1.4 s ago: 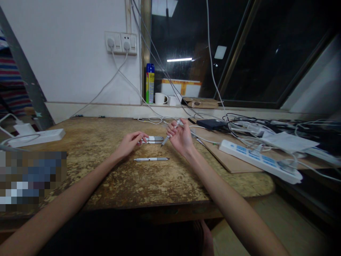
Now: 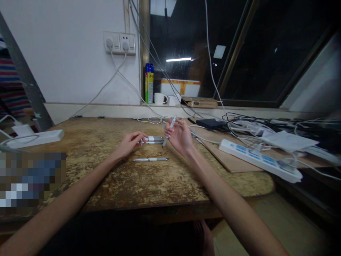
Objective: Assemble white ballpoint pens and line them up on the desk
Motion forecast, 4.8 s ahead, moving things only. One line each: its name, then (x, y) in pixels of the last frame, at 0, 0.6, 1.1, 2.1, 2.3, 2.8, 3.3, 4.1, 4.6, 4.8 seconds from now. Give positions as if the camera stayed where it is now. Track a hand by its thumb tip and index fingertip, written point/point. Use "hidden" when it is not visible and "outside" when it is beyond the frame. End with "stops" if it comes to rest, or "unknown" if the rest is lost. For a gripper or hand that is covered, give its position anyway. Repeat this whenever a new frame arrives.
white ballpoint pen with grey grip: (169, 132) (154, 142) (149, 153) (152, 157) stops
left hand: (145, 135)/(148, 139) (147, 139)/(147, 141) (143, 154)/(144, 155) (140, 141)/(140, 143) (140, 141)/(141, 143) (144, 143)/(145, 138) (143, 138)/(144, 140) (148, 141)/(146, 143) stops
right hand: (175, 117)/(173, 124) (155, 138)/(154, 144) (155, 156)/(155, 157) (161, 143)/(159, 142) (159, 144)/(158, 141) (155, 142)/(156, 143) (154, 139)/(152, 143) (156, 141)/(157, 147) (158, 143)/(157, 148) (157, 141)/(156, 144)

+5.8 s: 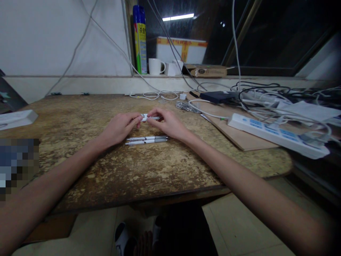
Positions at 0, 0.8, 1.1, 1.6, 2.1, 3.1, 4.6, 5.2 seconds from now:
left hand: (142, 119)/(139, 128) (143, 119)/(139, 129) (142, 118)/(140, 129) (141, 118)/(146, 120) (138, 118)/(142, 115) (135, 117)/(135, 114) (140, 117)/(143, 115) (142, 118)/(143, 116)
right hand: (148, 120)/(147, 119) (148, 118)/(147, 119) (148, 121)/(148, 118) (152, 118)/(150, 116) (161, 110)/(157, 108) (161, 112)/(161, 111) (157, 110)/(156, 116) (157, 107)/(154, 118)

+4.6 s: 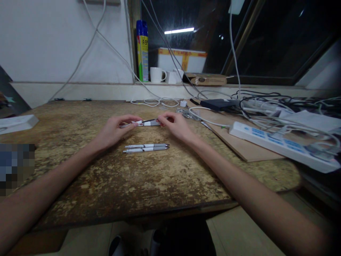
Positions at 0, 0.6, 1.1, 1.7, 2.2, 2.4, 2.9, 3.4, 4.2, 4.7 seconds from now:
left hand: (140, 124)/(143, 122) (142, 126)/(143, 123) (140, 125)/(141, 123) (144, 127)/(146, 126) (146, 130)/(148, 127) (146, 129)/(148, 127) (145, 129)/(148, 126) (146, 128)/(148, 126) (145, 128)/(145, 124) (143, 120)/(148, 119)
right hand: (158, 117)/(157, 123) (158, 114)/(154, 125) (161, 118)/(156, 117) (151, 124)/(150, 123) (150, 121)/(149, 125) (151, 121)/(149, 124) (151, 122)/(148, 123) (150, 122)/(149, 124) (149, 120)/(146, 123) (146, 117)/(143, 115)

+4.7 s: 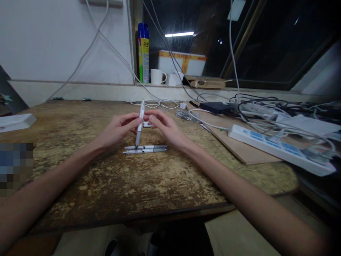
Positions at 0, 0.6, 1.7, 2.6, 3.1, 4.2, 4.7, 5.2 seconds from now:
white ballpoint pen with grey grip: (140, 124) (171, 116) (179, 111) (178, 112) (175, 110) (144, 141) (147, 145) (147, 145)
left hand: (144, 121)/(149, 120) (137, 117)/(142, 119) (139, 122)/(143, 126) (140, 123)/(144, 128) (140, 122)/(144, 126) (131, 143)/(135, 144) (132, 134)/(133, 135) (129, 131)/(132, 129)
right hand: (147, 118)/(144, 116) (178, 94)/(169, 103) (197, 86)/(184, 102) (192, 87)/(180, 99) (186, 89)/(176, 100) (152, 141)/(152, 143) (156, 131)/(158, 138) (165, 129)/(161, 126)

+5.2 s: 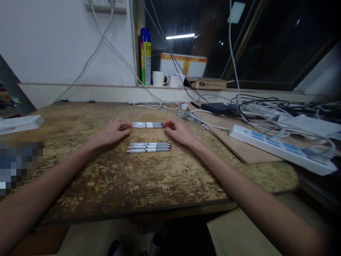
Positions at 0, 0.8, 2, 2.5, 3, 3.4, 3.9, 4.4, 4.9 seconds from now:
left hand: (132, 131)/(135, 129) (146, 129)/(146, 129) (147, 131)/(148, 135) (148, 132)/(148, 137) (149, 132)/(150, 136) (149, 133)/(149, 136) (148, 132)/(148, 136) (147, 131)/(147, 138) (145, 128)/(144, 137)
right hand: (167, 129)/(163, 126) (153, 131)/(153, 133) (153, 133)/(152, 130) (154, 134)/(151, 131) (154, 131)/(151, 133) (154, 131)/(152, 135) (153, 131)/(152, 131) (152, 132)/(151, 131) (155, 131)/(153, 127)

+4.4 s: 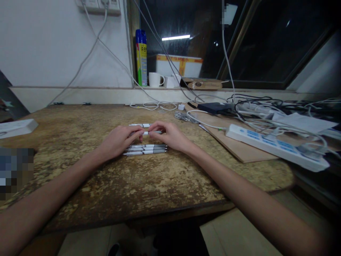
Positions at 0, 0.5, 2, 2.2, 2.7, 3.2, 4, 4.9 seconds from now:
white ballpoint pen with grey grip: (145, 133) (145, 130) (147, 120) (148, 122) (142, 122) (143, 123) (144, 129) (143, 126)
left hand: (144, 133)/(144, 140) (141, 130)/(141, 139) (131, 126)/(133, 124) (132, 126)/(134, 123) (134, 126)/(136, 124) (135, 127)/(137, 125) (142, 132)/(146, 129) (140, 130)/(141, 127)
right hand: (149, 134)/(147, 133) (152, 133)/(150, 129) (164, 119)/(164, 119) (165, 120)/(165, 119) (165, 118)/(164, 125) (165, 117)/(162, 124) (155, 127)/(154, 134) (161, 123)/(158, 120)

